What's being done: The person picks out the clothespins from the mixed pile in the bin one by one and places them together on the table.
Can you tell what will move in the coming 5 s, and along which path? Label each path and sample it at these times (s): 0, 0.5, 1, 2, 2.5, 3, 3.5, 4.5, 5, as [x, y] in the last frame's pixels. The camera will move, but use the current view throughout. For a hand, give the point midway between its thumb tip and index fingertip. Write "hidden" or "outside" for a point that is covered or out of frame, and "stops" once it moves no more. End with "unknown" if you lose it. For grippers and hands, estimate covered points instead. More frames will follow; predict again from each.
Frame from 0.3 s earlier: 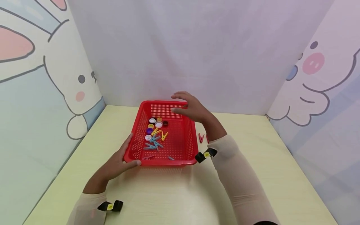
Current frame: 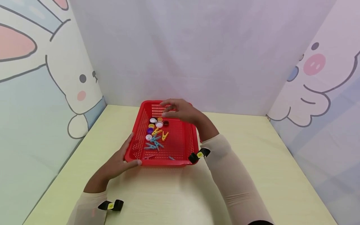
red clothespin: [150, 157] [150, 157] [150, 157] [150, 157] [151, 156] [155, 149] [157, 141] [162, 136] [171, 134]
right hand: [160, 111] [151, 131] [150, 145] [150, 156] [152, 159] [151, 152] [153, 141] [162, 137] [169, 135]

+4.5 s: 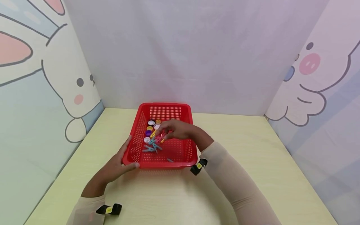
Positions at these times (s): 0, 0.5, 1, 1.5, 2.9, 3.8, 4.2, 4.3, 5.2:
red clothespin: [160, 138] [169, 136] [178, 136] [192, 134] [218, 137] [216, 140] stops
right hand: [159, 139] [167, 137] [178, 134] [190, 133] [220, 136] [218, 139] [217, 140] [217, 140] [215, 142]

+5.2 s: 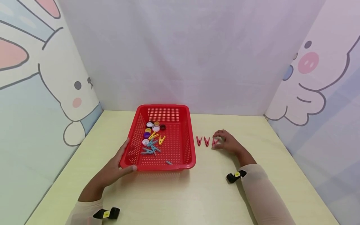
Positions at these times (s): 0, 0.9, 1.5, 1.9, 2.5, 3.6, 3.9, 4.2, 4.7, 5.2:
left hand: [132, 154] [131, 153] [131, 153] [132, 153] [131, 153] [130, 137] [130, 138] [131, 140] stops
right hand: [214, 143] [213, 144] [213, 144] [213, 143] [212, 135] [194, 123] [183, 119] [174, 111] [154, 105] [148, 116]

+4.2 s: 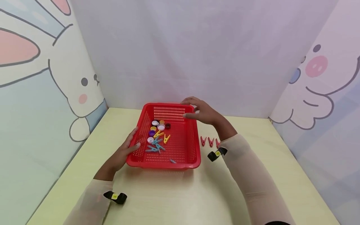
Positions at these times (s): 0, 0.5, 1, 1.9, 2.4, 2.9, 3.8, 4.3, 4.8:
right hand: [181, 111] [162, 103] [156, 114] [158, 135] [158, 140] [158, 142] [158, 143] [158, 143] [158, 139]

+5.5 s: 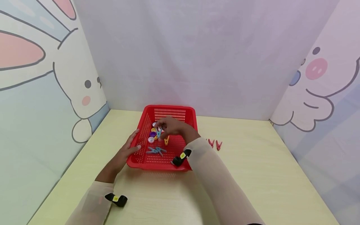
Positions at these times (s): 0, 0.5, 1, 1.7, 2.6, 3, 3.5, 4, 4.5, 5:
blue clothespin: [159, 134] [158, 131] [162, 129] [178, 131] [202, 136] [207, 138] [208, 145] [205, 152] stops
right hand: [155, 135] [155, 132] [159, 131] [176, 133] [200, 137] [205, 138] [205, 146] [203, 155] stops

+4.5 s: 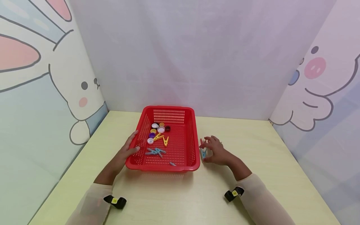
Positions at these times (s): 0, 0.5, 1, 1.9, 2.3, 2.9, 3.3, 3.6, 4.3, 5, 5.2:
right hand: [202, 157] [202, 158] [202, 158] [202, 157] [204, 151] [201, 137] [191, 131] [179, 132] [161, 143] [162, 152] [163, 154]

